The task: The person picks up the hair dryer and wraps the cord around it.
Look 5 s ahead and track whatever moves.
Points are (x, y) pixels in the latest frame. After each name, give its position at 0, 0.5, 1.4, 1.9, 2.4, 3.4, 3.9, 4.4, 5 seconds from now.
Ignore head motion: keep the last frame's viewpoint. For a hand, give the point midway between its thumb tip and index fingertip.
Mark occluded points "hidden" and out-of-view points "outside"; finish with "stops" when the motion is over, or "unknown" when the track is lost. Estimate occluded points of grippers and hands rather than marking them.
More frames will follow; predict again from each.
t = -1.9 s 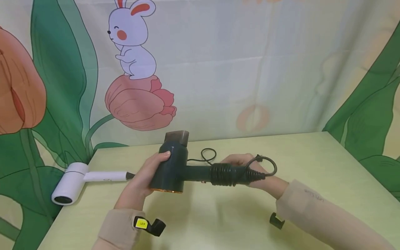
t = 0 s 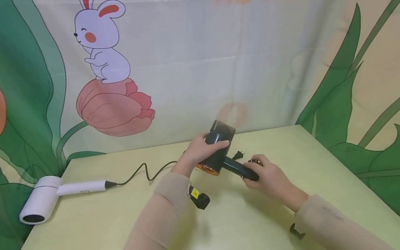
dark green hair dryer with orange ring: (226, 162) (269, 139) (286, 140) (286, 141) (289, 143) stops
white hair dryer with black cord: (63, 190) (63, 190) (63, 190) (63, 190) (63, 190) (62, 188) (79, 185) (105, 181) (128, 175)
left hand: (212, 136) (188, 143) (139, 154) (107, 158) (68, 172) (59, 184) (71, 184) (94, 177) (118, 175)
right hand: (235, 167) (269, 152) (278, 150) (279, 150) (275, 138) (156, 160) (154, 168) (180, 163) (191, 143)

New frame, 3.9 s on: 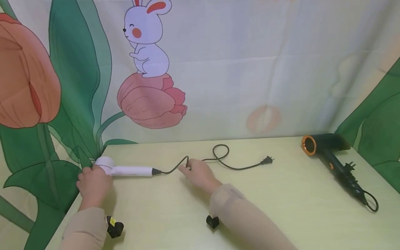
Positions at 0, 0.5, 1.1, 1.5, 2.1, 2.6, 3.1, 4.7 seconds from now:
white hair dryer with black cord: (117, 171) (139, 170) (161, 167) (190, 164) (191, 155) (179, 147) (209, 171) (205, 165)
left hand: (107, 169) (127, 164) (149, 165) (171, 159) (171, 152) (160, 148) (185, 159) (189, 164)
right hand: (181, 163) (206, 161) (221, 143) (234, 137) (237, 146) (251, 167) (236, 139) (215, 167)

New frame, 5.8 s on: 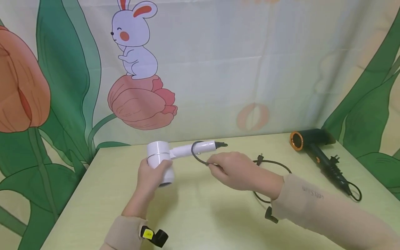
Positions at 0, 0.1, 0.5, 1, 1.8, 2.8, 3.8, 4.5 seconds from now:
white hair dryer with black cord: (174, 153) (172, 150) (170, 146) (177, 149) (191, 175) (180, 161) (162, 140) (177, 145)
left hand: (162, 156) (160, 155) (161, 153) (166, 158) (176, 171) (165, 160) (150, 146) (163, 148)
right hand: (206, 164) (206, 165) (207, 165) (209, 163) (217, 152) (217, 131) (215, 167) (221, 161)

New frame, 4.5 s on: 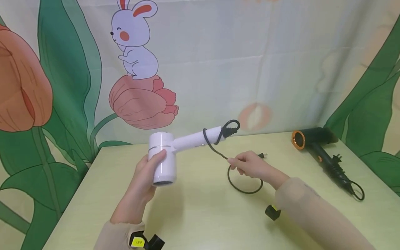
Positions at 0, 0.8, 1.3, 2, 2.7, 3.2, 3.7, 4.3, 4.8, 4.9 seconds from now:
white hair dryer with black cord: (178, 144) (191, 171) (183, 160) (171, 144) (164, 137) (169, 136) (174, 138) (185, 156) (193, 174) (193, 175)
left hand: (164, 148) (176, 162) (168, 154) (155, 144) (150, 140) (155, 139) (159, 141) (168, 153) (177, 163) (177, 162)
right hand: (222, 160) (234, 135) (227, 142) (213, 161) (209, 172) (207, 169) (208, 163) (221, 144) (225, 138) (225, 138)

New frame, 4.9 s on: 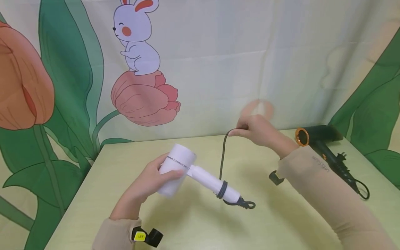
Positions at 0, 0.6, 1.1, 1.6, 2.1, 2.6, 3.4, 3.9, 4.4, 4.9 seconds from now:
white hair dryer with black cord: (195, 172) (182, 157) (168, 139) (165, 129) (173, 130) (172, 131) (189, 152) (195, 166) (189, 159) (179, 147)
left hand: (179, 159) (165, 149) (152, 139) (148, 133) (156, 133) (156, 134) (170, 147) (177, 153) (174, 148) (164, 141)
right hand: (228, 135) (220, 146) (212, 151) (208, 156) (208, 158) (219, 161) (230, 141) (234, 129) (223, 127) (216, 138)

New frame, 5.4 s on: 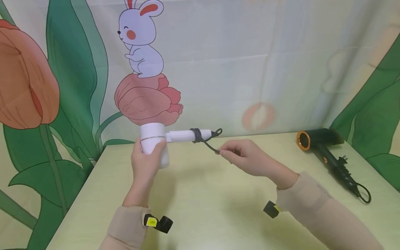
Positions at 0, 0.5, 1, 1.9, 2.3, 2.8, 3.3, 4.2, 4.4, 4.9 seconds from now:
white hair dryer with black cord: (171, 137) (166, 134) (167, 131) (173, 130) (176, 135) (185, 139) (197, 149) (198, 160) (196, 157) (192, 149)
left hand: (155, 136) (149, 135) (152, 134) (157, 136) (159, 139) (166, 141) (176, 143) (179, 148) (178, 146) (173, 142)
right hand: (214, 153) (212, 171) (212, 180) (218, 175) (219, 160) (217, 151) (225, 135) (228, 118) (225, 120) (217, 135)

